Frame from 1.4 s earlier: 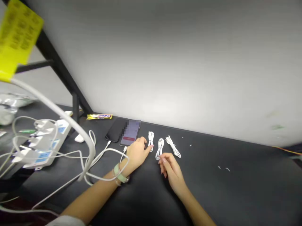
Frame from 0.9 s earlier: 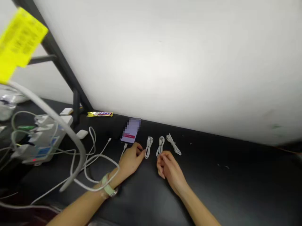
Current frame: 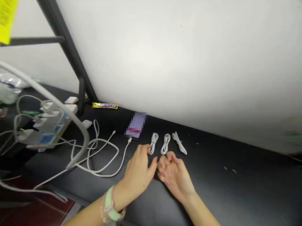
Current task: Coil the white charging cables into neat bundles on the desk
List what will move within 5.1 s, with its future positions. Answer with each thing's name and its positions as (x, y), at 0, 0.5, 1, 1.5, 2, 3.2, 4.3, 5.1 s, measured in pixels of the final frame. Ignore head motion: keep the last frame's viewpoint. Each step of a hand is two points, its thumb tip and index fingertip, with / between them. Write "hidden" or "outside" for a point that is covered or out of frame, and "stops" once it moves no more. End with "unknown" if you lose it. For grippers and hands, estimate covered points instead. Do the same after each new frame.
white charging cable: (153, 143) (158, 142) (166, 154) (162, 156) (164, 153) (165, 153) (163, 152) (158, 149)
black twist tie: (153, 143) (157, 143) (165, 155) (163, 157) (165, 154) (166, 155) (173, 151) (163, 154)
left hand: (155, 158)/(153, 151) (158, 147)/(156, 148) (168, 157)/(167, 159) (166, 154)/(163, 158) (167, 154)/(165, 154) (168, 154)/(165, 154) (165, 161)/(168, 159) (157, 144)/(166, 146)
right hand: (171, 156)/(170, 161) (171, 151)/(165, 155) (168, 156)/(167, 164) (166, 159)/(163, 164) (171, 154)/(169, 164) (170, 154)/(169, 161) (176, 154)/(174, 155) (167, 158)/(164, 156)

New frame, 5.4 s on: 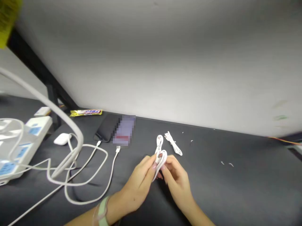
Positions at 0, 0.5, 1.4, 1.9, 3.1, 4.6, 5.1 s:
white charging cable: (159, 164) (157, 168) (159, 167) (156, 178) (152, 178) (133, 146) (139, 146)
black twist tie: hidden hidden hidden (142, 154) (142, 154) (142, 154) (149, 168)
left hand: (157, 164)/(166, 158) (160, 171)/(163, 162) (150, 167)/(159, 156) (152, 168)/(154, 173) (154, 160)/(162, 171) (140, 148)/(141, 149) (143, 147)/(145, 154)
right hand: (161, 166)/(159, 167) (158, 166)/(161, 169) (167, 170)/(162, 166) (164, 168)/(168, 175) (155, 172)/(156, 175) (146, 168)/(145, 162) (153, 167)/(151, 169)

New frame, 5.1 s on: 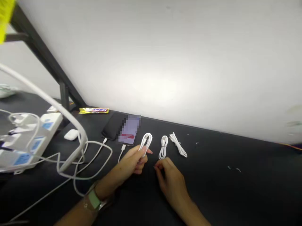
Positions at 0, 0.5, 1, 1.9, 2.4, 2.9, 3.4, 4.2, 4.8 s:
white charging cable: (145, 145) (150, 155) (159, 164) (159, 158) (159, 162) (161, 167) (161, 164) (162, 163) (162, 173)
black twist tie: (155, 166) (164, 161) (156, 168) (158, 163) (158, 164) (160, 169) (161, 167) (164, 167) (168, 169)
left hand: (148, 146)/(150, 153) (149, 168)/(154, 164) (159, 171)/(158, 176) (157, 160)/(157, 172) (155, 157)/(157, 172) (158, 159)/(159, 174) (157, 160)/(153, 170) (159, 160)/(164, 165) (164, 168)/(169, 165)
right hand: (158, 167)/(156, 168) (166, 163)/(167, 162) (159, 171)/(162, 176) (159, 168)/(164, 171) (160, 168)/(164, 169) (159, 174)/(153, 161) (158, 169)/(160, 172) (162, 172)/(156, 172) (167, 174)/(160, 176)

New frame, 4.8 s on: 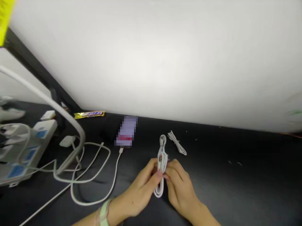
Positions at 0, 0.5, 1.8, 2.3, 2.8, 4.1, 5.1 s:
white charging cable: (160, 175) (160, 176) (158, 184) (158, 182) (158, 175) (161, 177) (162, 173)
black twist tie: (163, 174) (163, 174) (161, 183) (162, 181) hidden (162, 173) (164, 168)
left hand: (163, 170)/(168, 166) (163, 171)/(161, 167) (161, 183)/(158, 179) (163, 182)/(159, 178) (162, 181)/(163, 179) (161, 172)/(163, 172) (155, 168)/(159, 161)
right hand: (166, 175)/(159, 178) (165, 176)/(162, 182) (162, 184)/(162, 194) (164, 182)/(164, 192) (164, 178)/(165, 187) (166, 179)/(165, 186) (168, 173)/(166, 182)

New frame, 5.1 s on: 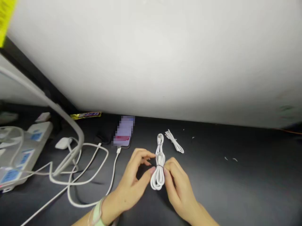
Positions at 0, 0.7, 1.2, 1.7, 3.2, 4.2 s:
white charging cable: (159, 171) (160, 162) (145, 149) (146, 144) stops
white charging cable: (175, 141) (175, 141) (175, 141) (174, 144) (158, 169) (159, 175)
black twist tie: (160, 166) (160, 164) (145, 148) (146, 143) stops
white twist tie: hidden hidden hidden hidden (158, 169) (175, 143)
left hand: (152, 167)/(156, 160) (157, 169)/(159, 156) (145, 152)/(146, 149) (145, 153)/(145, 144) (163, 180)/(163, 173) (157, 179)/(164, 179)
right hand: (165, 171)/(163, 180) (163, 160)/(165, 173) (179, 149)/(182, 147) (175, 152)/(178, 154) (162, 170)/(163, 181) (180, 148)/(179, 151)

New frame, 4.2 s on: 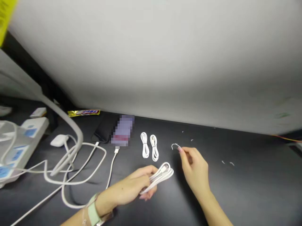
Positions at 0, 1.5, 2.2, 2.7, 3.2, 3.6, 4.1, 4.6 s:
white charging cable: (158, 178) (155, 169) (156, 171) (154, 169) (156, 167) (156, 172) (162, 170) (163, 175)
left hand: (155, 181)/(163, 182) (154, 166)/(159, 155) (152, 166)/(158, 169) (147, 166)/(150, 163) (149, 164)/(150, 160) (151, 167)/(154, 163) (128, 148)/(131, 144) (138, 165)/(138, 164)
right hand: (180, 150)/(178, 153) (163, 164)/(164, 167) (161, 165)/(162, 167) (159, 166)/(160, 169) (161, 170)/(159, 167) (160, 173)/(159, 172) (196, 151)/(198, 158) (183, 167)/(189, 172)

